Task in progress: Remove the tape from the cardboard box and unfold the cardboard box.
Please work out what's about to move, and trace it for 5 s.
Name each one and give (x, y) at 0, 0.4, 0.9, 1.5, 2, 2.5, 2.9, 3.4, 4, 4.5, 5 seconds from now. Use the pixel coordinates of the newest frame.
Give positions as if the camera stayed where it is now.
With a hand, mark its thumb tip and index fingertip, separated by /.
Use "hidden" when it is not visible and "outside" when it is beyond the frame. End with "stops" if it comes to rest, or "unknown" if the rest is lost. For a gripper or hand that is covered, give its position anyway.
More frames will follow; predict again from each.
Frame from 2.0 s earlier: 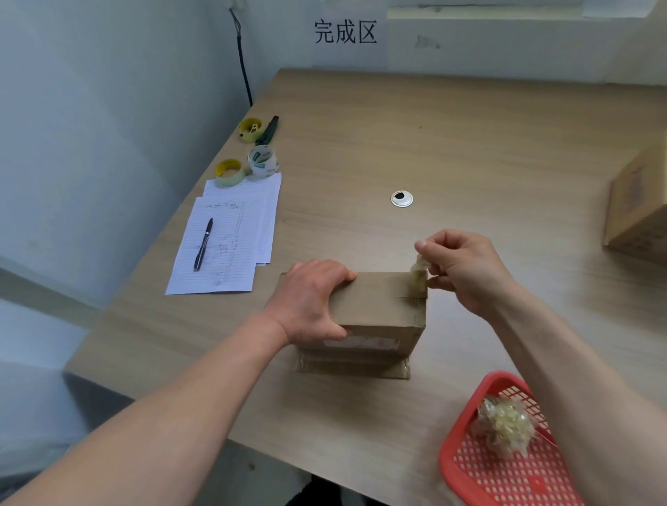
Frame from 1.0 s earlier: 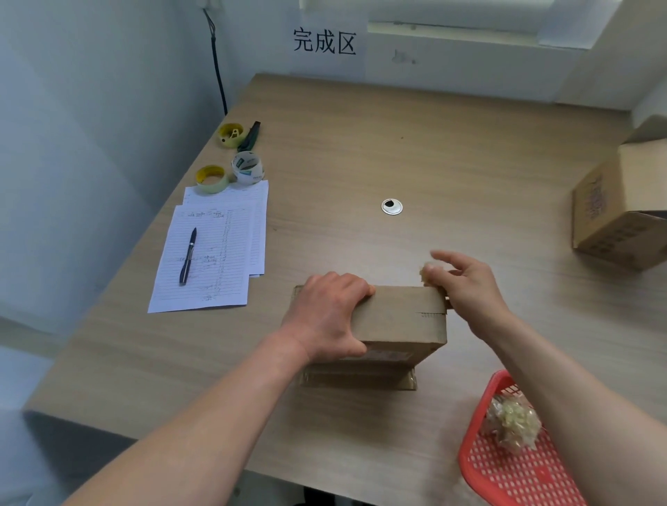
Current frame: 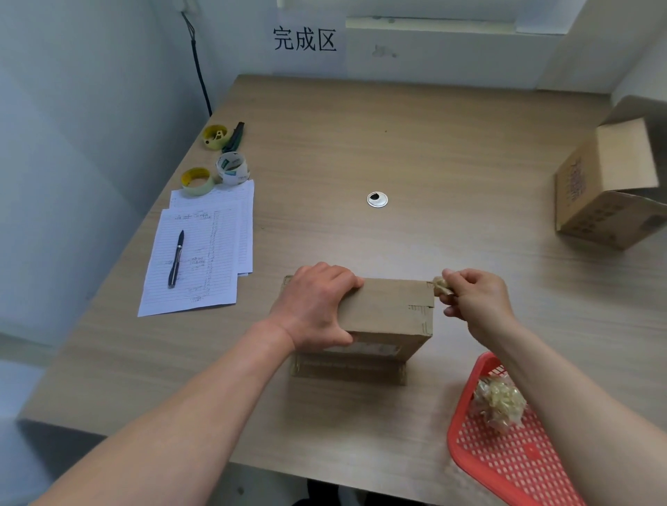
flat brown cardboard box with white lettering: (363, 323) (406, 310) (429, 314) (427, 314) (426, 316) (427, 316) (385, 300) (367, 291) stops
small scrap of packing tape: (442, 287) (499, 308) (499, 395) (486, 390) hidden hidden hidden hidden hidden hidden hidden
crumpled ball of used tape: (499, 402) (499, 402) (493, 403) (481, 399) (491, 404) (492, 412) stops
left hand: (351, 335)/(356, 286) (402, 321)/(404, 274) (430, 324)/(424, 276) (431, 325)/(425, 276) (430, 324)/(424, 277) (442, 327)/(422, 267) (338, 267)/(315, 265) (307, 280)/(285, 284) (320, 307)/(289, 256) (306, 245)/(308, 269) (329, 297)/(286, 266)
right hand: (446, 270)/(443, 285) (505, 301)/(510, 310) (502, 397)/(503, 397) (489, 401)/(492, 408) (517, 403)/(512, 390) (516, 303)/(511, 290) (459, 265)/(456, 254) (436, 249)/(433, 256) (419, 277)/(416, 276) (420, 283)/(417, 234) (396, 273)/(428, 246)

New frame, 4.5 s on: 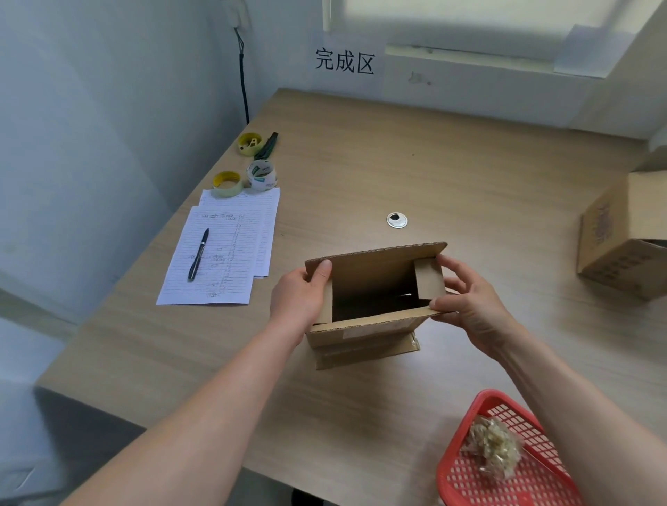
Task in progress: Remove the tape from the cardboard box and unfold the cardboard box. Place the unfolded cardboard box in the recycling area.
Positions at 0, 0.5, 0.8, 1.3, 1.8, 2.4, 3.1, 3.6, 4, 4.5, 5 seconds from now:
flat brown cardboard box with white lettering: (373, 305) (373, 307) (384, 277) (350, 337) (348, 333) (347, 334) (349, 333) (346, 364) (224, 477) outside hidden
left hand: (323, 257)/(322, 280) (339, 310)/(301, 274) (308, 302)/(323, 254) (284, 388)/(323, 362) (344, 340)/(324, 295) (345, 325)/(327, 291) (345, 358)/(318, 324) (307, 385)/(267, 368) outside outside unknown
right hand: (430, 308)/(432, 259) (407, 294)/(442, 272) (451, 268)/(443, 241) (395, 361)/(412, 348) (346, 317)/(353, 289) (348, 317)/(360, 289) (360, 338)/(370, 309) (379, 346)/(399, 330) (271, 431)/(289, 381) outside outside

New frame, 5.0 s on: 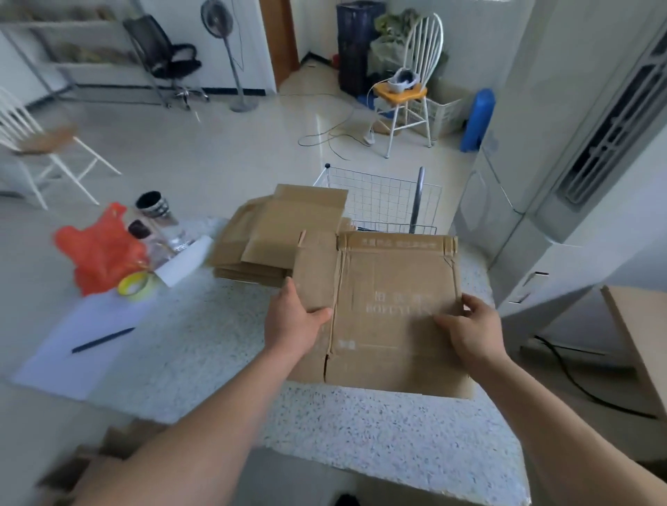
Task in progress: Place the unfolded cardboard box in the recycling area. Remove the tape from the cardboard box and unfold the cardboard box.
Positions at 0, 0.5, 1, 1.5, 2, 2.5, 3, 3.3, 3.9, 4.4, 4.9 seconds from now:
flat brown cardboard box with white lettering: (377, 311) (304, 248) (280, 224) (286, 236) (283, 228) (283, 228) (283, 228) hidden hidden hidden hidden
left hand: (330, 306)/(287, 277) (266, 247)/(233, 227) (256, 222)/(250, 212) (259, 235)/(258, 221) (267, 220)/(268, 206) (323, 230)/(325, 215) (609, 363)/(572, 343) outside unknown
right hand: (436, 317)/(451, 293) (348, 251)/(359, 238) (315, 228)/(322, 222) (312, 246)/(332, 233) (308, 225)/(326, 212) (346, 242)/(363, 229) (647, 386)/(656, 397) outside unknown

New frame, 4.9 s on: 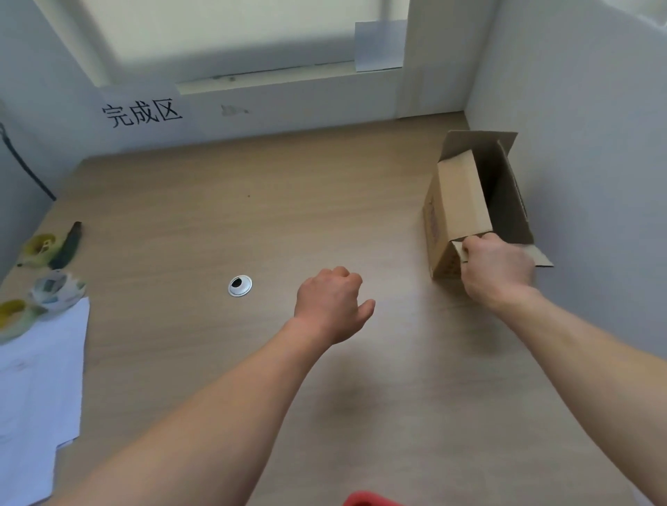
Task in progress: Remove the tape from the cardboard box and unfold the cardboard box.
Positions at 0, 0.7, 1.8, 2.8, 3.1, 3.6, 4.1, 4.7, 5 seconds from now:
brown cardboard box with purple print: (475, 209) (220, 383) (201, 445) (178, 463) (151, 479) (142, 493) (137, 434) (147, 448) (146, 449)
long strip of clear packing tape: hidden hidden hidden hidden hidden hidden (186, 399) (182, 440) (175, 452)
left hand: (370, 294)/(354, 281) (148, 403)/(103, 357) (116, 477)/(108, 438) (164, 484)/(151, 383) (159, 504)/(122, 417) outside/(95, 454) (117, 492)/(72, 466) outside/(113, 471) (164, 494)/(113, 476)
right hand: (475, 255)/(472, 249) (304, 343)/(295, 350) (270, 433)/(271, 449) (243, 395)/(233, 424) (225, 379)/(217, 404) (172, 406)/(211, 423) (204, 383)/(207, 407) (212, 428)/(216, 440) (201, 405)/(211, 384)

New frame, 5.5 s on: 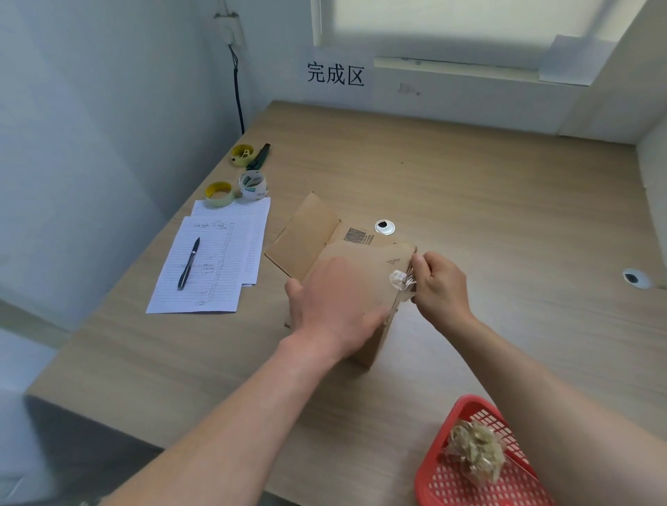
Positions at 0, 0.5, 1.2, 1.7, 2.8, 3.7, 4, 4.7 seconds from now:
long strip of clear packing tape: (404, 284) (401, 288) (402, 288) (407, 297) (403, 304) (399, 294) (393, 293) (395, 286)
left hand: (390, 301)/(360, 274) (387, 309)/(363, 275) (388, 309)/(364, 274) (387, 310)/(365, 273) (376, 305)/(367, 277) stops
right hand: (416, 253)/(419, 280) (406, 248)/(417, 255) (413, 294)/(401, 294) (426, 305)/(436, 292) (411, 312)/(408, 318) (397, 295)/(399, 292) (388, 289)/(399, 288) (392, 288)/(392, 275)

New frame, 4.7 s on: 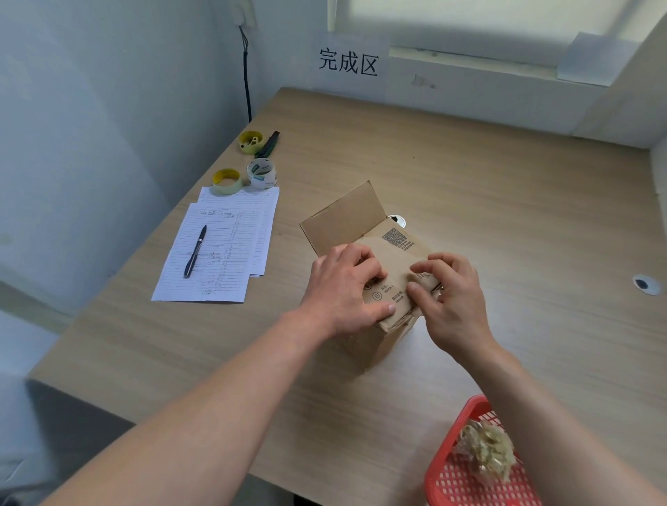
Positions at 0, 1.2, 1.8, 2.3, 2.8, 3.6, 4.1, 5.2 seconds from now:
long strip of clear packing tape: (415, 284) (414, 295) (423, 315) (431, 310) (429, 314) (429, 314) (429, 316) (430, 310)
left hand: (393, 304)/(384, 274) (396, 305)/(384, 274) (394, 305)/(383, 273) (402, 324)/(384, 273) (398, 331)/(384, 269) (390, 316)/(384, 272) (389, 318)/(384, 272) (384, 314)/(386, 272)
right hand: (410, 285)/(411, 272) (409, 284)/(428, 296) (431, 308)/(435, 320) (411, 307)/(412, 329) (414, 319)/(403, 325) (395, 327)/(397, 346) (395, 332)/(385, 331) (401, 322)/(386, 331)

